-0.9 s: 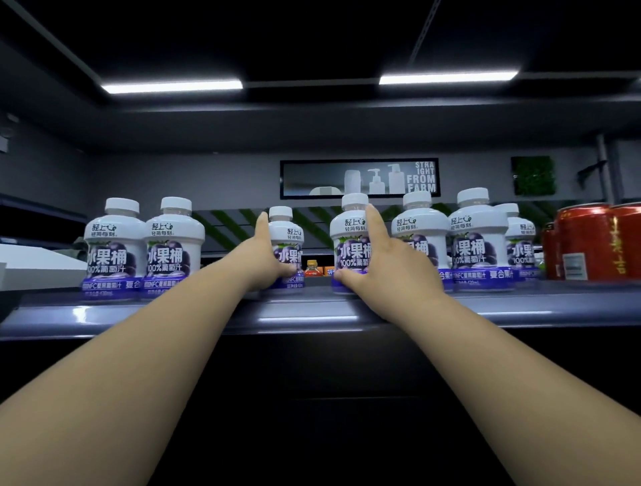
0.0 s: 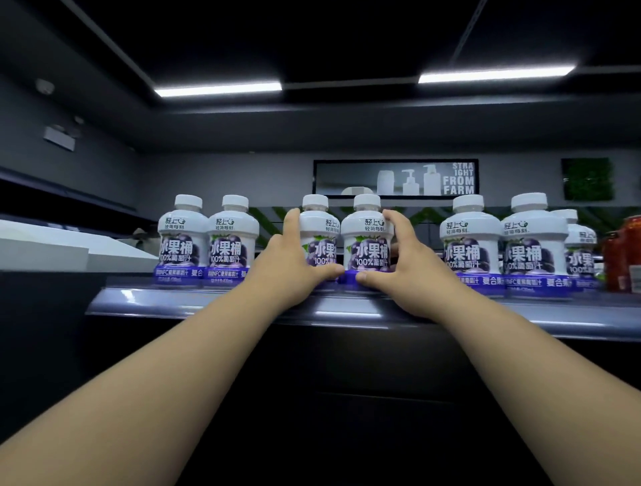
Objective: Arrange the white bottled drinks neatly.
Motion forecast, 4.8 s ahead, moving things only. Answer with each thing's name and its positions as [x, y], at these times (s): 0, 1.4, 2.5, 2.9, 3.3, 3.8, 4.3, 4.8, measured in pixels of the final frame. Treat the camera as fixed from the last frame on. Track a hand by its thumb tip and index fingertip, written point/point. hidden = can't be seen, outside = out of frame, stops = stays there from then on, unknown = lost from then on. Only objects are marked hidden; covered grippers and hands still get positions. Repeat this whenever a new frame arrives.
white grape juice bottle: [316, 243] [283, 242] stops
white grape juice bottle: [368, 243] [327, 242] stops
white grape juice bottle: [471, 246] [471, 246] [475, 243] [412, 243] [383, 242] [371, 243] stops
white grape juice bottle: [534, 246] [534, 246] [542, 244] [476, 243] [442, 242] [453, 239] stops
white grape juice bottle: [577, 251] [577, 251] [577, 251] [577, 251] [577, 251] [577, 251] [577, 251] [554, 252]
left hand: [345, 266]/[301, 209] [320, 262]/[299, 224] [501, 270]/[454, 208] [438, 265]/[395, 205] [412, 266]/[375, 211] [484, 261]/[465, 212] [484, 263]/[461, 218] [476, 264]/[457, 222]
right hand: [356, 275]/[382, 210] [357, 270]/[377, 203] [527, 275]/[561, 204] [470, 273]/[486, 203] [436, 271]/[455, 204] [502, 247]/[528, 193] [515, 239]/[564, 186] [535, 240]/[563, 189]

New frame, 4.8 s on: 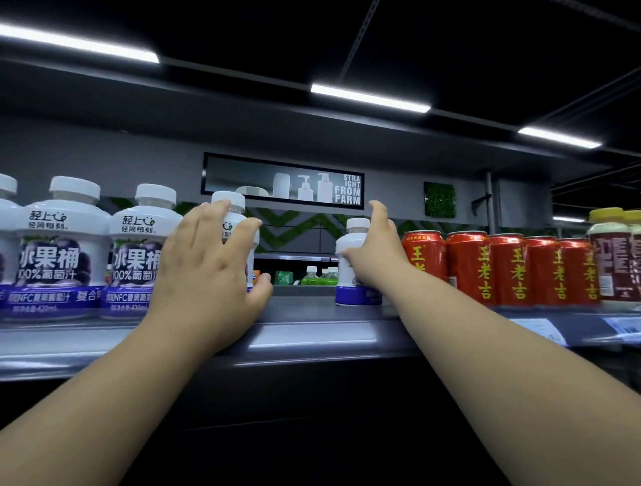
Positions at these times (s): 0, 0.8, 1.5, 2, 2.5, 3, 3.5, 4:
white grape juice bottle: [356, 263] [297, 256] stops
left hand: [264, 276]/[249, 227] [241, 279]/[230, 221] [253, 284]/[232, 216] [281, 284]/[276, 236] [440, 275]/[421, 223] [466, 291]/[417, 227] [456, 283]/[415, 228] [458, 283]/[414, 226]
right hand: [344, 250]/[370, 200] [293, 264]/[311, 212] [274, 287]/[306, 209] [320, 281]/[349, 214] [480, 274]/[492, 229] [468, 281]/[490, 228] [471, 278]/[492, 229] [477, 283]/[484, 241]

